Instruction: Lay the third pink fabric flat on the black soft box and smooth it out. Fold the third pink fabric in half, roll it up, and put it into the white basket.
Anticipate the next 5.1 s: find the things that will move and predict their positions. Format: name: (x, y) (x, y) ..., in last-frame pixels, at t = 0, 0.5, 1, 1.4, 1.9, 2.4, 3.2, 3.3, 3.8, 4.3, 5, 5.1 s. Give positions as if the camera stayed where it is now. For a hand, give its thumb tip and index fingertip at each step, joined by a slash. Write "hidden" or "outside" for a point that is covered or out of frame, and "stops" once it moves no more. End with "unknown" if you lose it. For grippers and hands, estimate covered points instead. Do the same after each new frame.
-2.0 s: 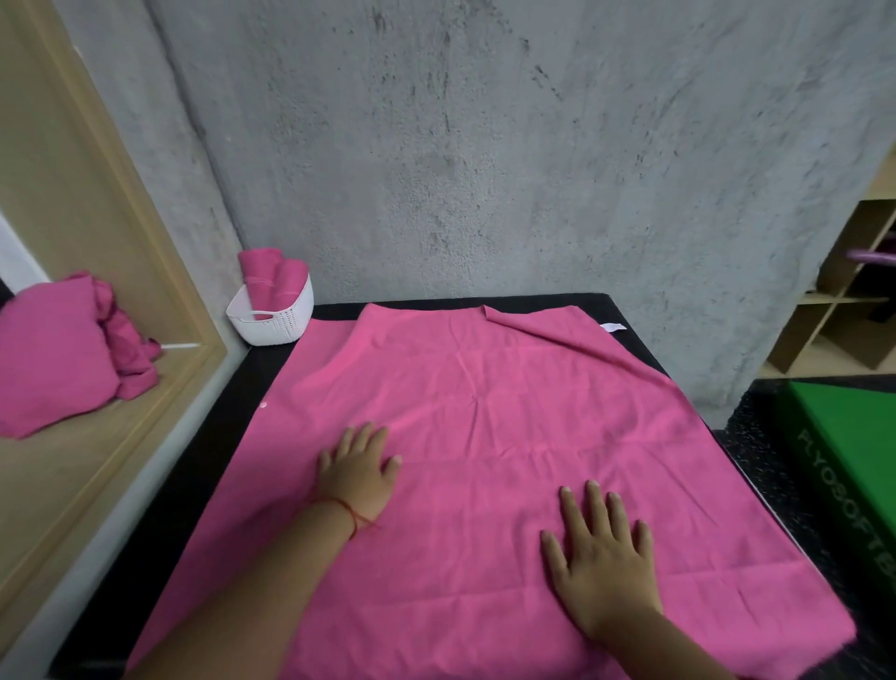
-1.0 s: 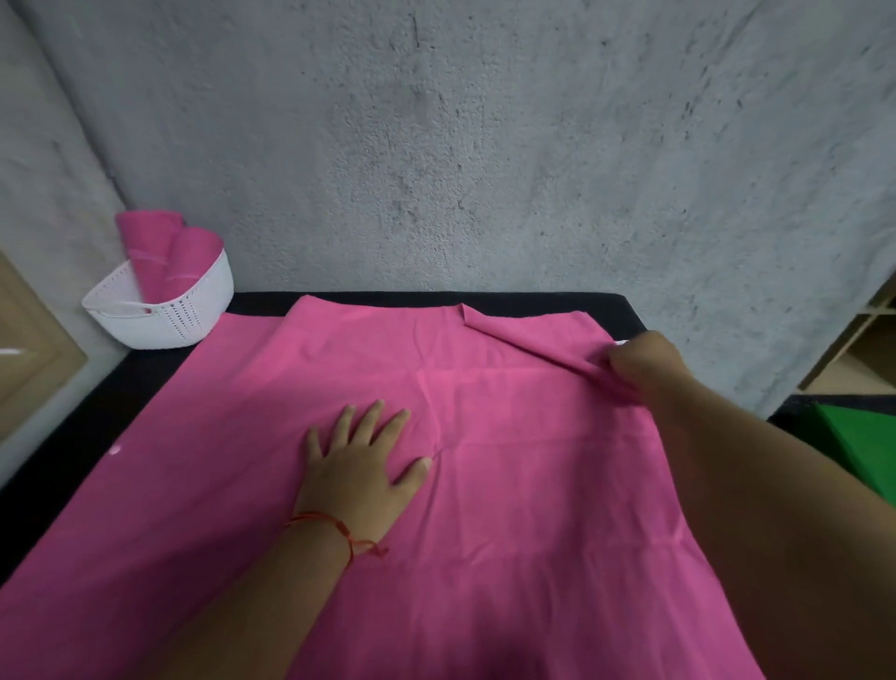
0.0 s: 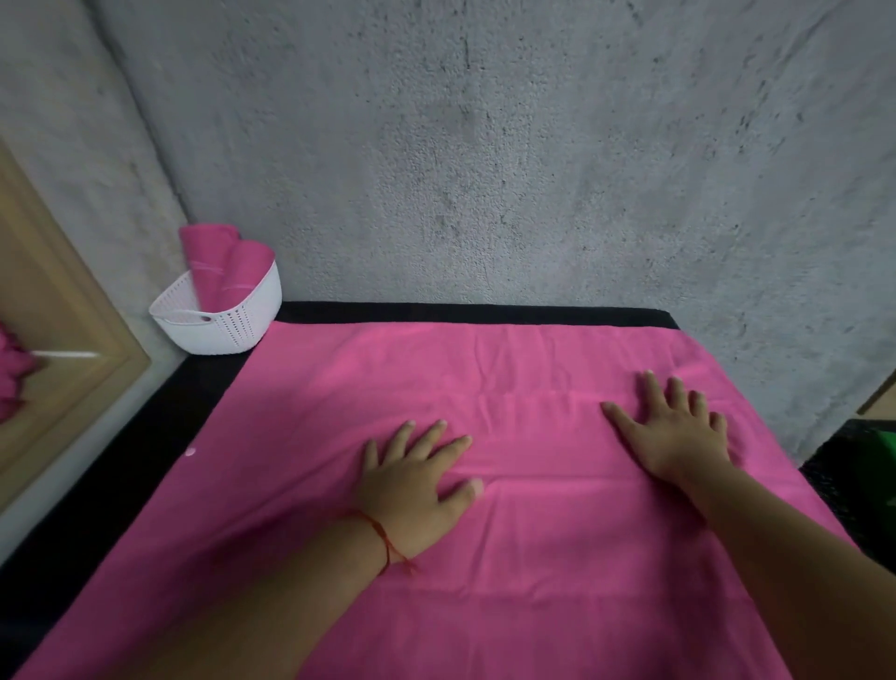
large pink fabric sheet: (455, 484) (460, 479) (463, 471) (467, 471) (466, 472) (464, 494) (472, 617) (471, 641) outside outside (475, 670) (475, 676)
left hand: (472, 477)/(463, 427) (354, 373)/(337, 349) (371, 365)/(356, 336) (357, 344)/(342, 318) (455, 426)/(446, 389) (288, 426)/(274, 420) outside/(409, 667) outside outside outside outside outside
right hand: (605, 401)/(646, 371) (608, 397)/(642, 371) (553, 372)/(568, 341) (612, 342)/(634, 326) (470, 428)/(483, 387) (662, 437)/(672, 417) outside outside outside outside outside outside

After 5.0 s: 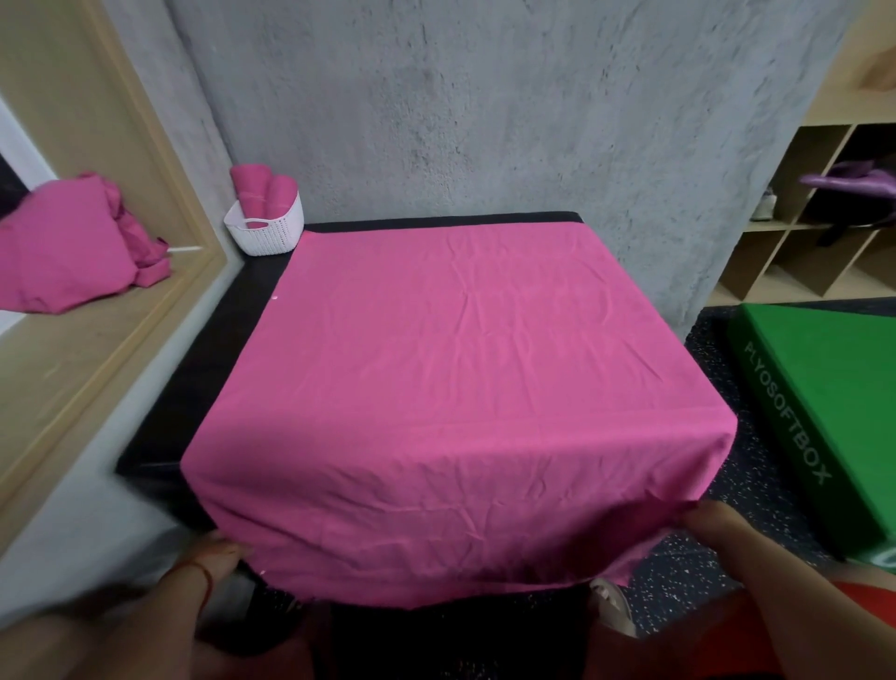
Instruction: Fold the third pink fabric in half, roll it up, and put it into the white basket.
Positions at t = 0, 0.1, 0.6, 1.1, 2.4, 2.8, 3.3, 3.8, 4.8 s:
large pink fabric sheet: (459, 386) (459, 387) (464, 394) (464, 377) (463, 369) (463, 368) (454, 331) (455, 336) (462, 329)
left hand: (249, 557)/(247, 544) (244, 548)/(239, 545) (217, 500)/(224, 514) (169, 329)/(176, 334) (216, 449)/(211, 461) (200, 372)/(208, 383) (239, 267)/(240, 275) (257, 353)/(245, 356) (207, 418)/(197, 405)
right hand: (673, 528)/(675, 524) (677, 523)/(677, 524) (734, 469)/(723, 470) (728, 269)/(727, 260) (701, 431)/(703, 453) (733, 345)/(722, 361) (671, 232)/(662, 243) (643, 344)/(659, 335) (736, 378)/(725, 376)

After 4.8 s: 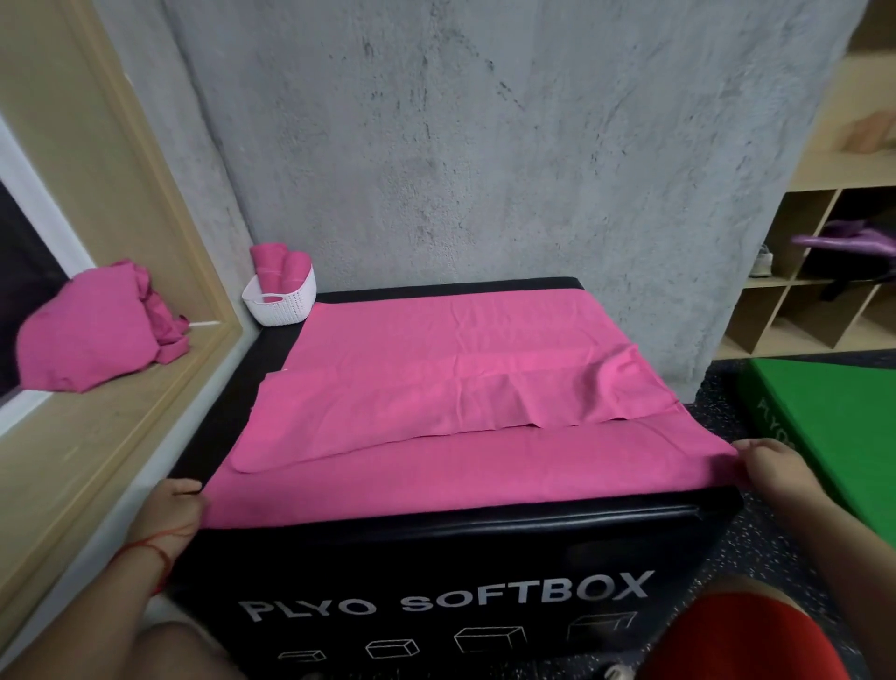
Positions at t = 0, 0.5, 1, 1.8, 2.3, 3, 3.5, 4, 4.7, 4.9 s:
large pink fabric sheet: (465, 400) (458, 415) (452, 428) (450, 430) (450, 428) (452, 414) (457, 424) stops
left hand: (212, 503)/(204, 487) (183, 515)/(184, 527) (199, 500)/(189, 524) (215, 479)/(213, 493) (231, 322)/(241, 324) (331, 324)/(328, 332) (328, 376)/(322, 371) (257, 469)/(256, 464) (214, 526)/(186, 556) (211, 529)/(193, 554)
right hand: (740, 456)/(729, 453) (744, 486)/(722, 484) (715, 477)/(705, 463) (657, 415)/(650, 409) (646, 268)/(643, 252) (563, 299)/(565, 281) (569, 329)/(564, 312) (629, 407)/(620, 385) (707, 497)/(723, 509) (707, 506)/(721, 537)

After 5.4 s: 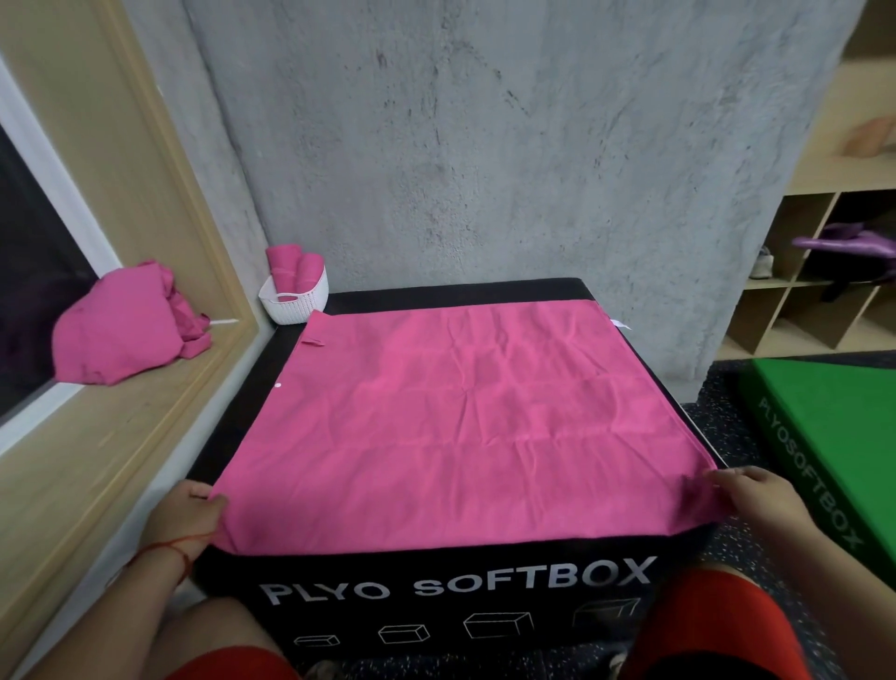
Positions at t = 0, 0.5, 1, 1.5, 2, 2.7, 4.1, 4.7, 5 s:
large pink fabric sheet: (465, 418) (469, 440) (473, 432) (469, 436) (471, 447) (466, 436) (462, 421) (460, 414) (461, 412)
left hand: (224, 504)/(216, 509) (220, 546)/(205, 563) (270, 487)/(255, 473) (451, 455)/(454, 424) (364, 385)/(351, 368) (376, 331)/(375, 328) (331, 325)/(322, 332) (317, 332)/(315, 325) (314, 330)/(311, 325)
right hand: (709, 480)/(714, 490) (744, 510)/(756, 533) (688, 465)/(702, 472) (498, 463)/(490, 428) (576, 373)/(591, 355) (550, 318)/(553, 312) (571, 308)/(578, 311) (576, 309)/(581, 305) (593, 305)/(596, 303)

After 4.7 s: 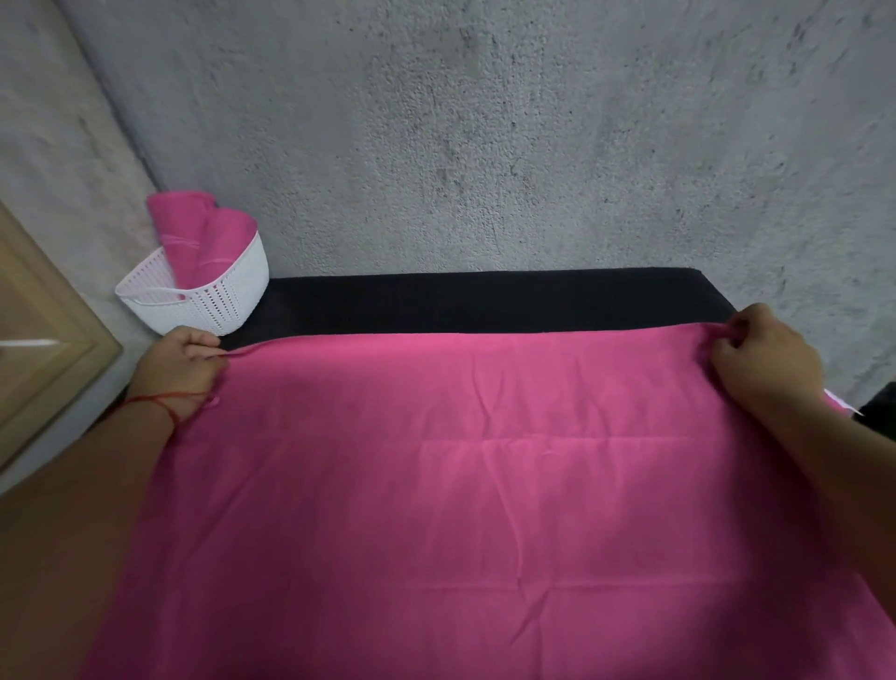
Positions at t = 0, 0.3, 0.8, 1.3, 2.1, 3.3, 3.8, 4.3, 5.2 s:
large pink fabric sheet: (483, 512) (486, 510) (482, 509) (490, 505) (502, 508) (505, 543) (497, 633) outside outside
left hand: (222, 362)/(219, 348) (220, 356)/(217, 344) (437, 356)/(439, 350) (481, 341)/(481, 338) (512, 332)/(509, 330) (264, 471)/(258, 431) outside outside outside
right hand: (727, 341)/(735, 332) (766, 337)/(771, 333) (767, 335)/(766, 341) (772, 318)/(774, 324) (617, 344)/(606, 331) (559, 466)/(567, 418) (438, 619)/(469, 523) (438, 619)/(467, 530) (257, 439)/(313, 392)

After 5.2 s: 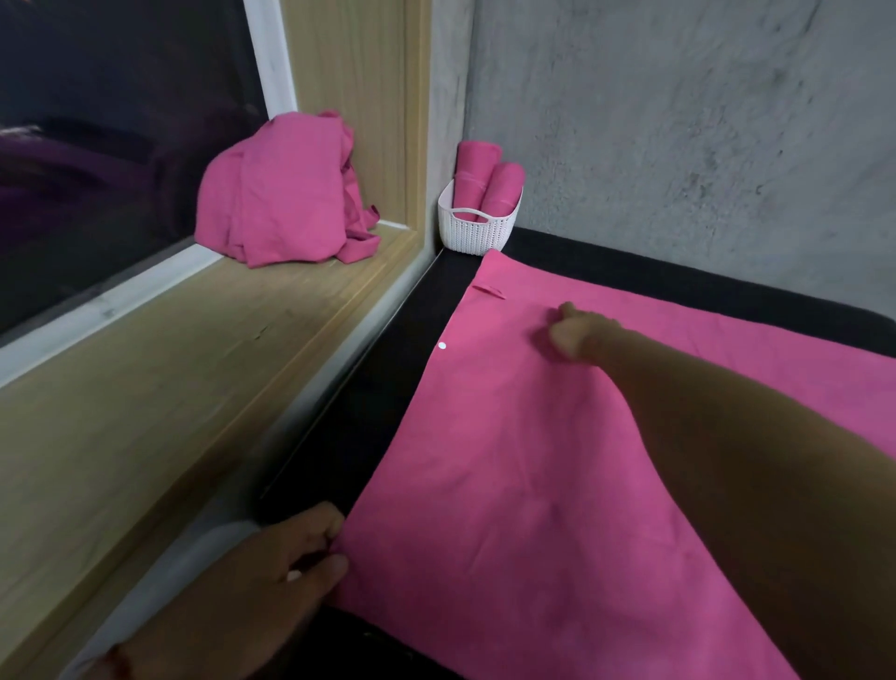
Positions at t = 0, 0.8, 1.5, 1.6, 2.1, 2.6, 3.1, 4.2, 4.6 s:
large pink fabric sheet: (630, 463) (622, 460) (682, 497) (682, 497) (682, 497) (734, 513) (726, 515) (712, 499) (739, 485)
left hand: (348, 559)/(347, 567) (337, 510)/(336, 518) (556, 547)/(557, 527) (602, 592)/(601, 563) outside/(798, 628) outside outside (588, 653)/(588, 667) (562, 654)/(513, 601)
right hand: (537, 331)/(565, 314) (533, 334)/(558, 315) (735, 493)/(753, 447) (829, 562)/(815, 501) outside outside outside outside outside

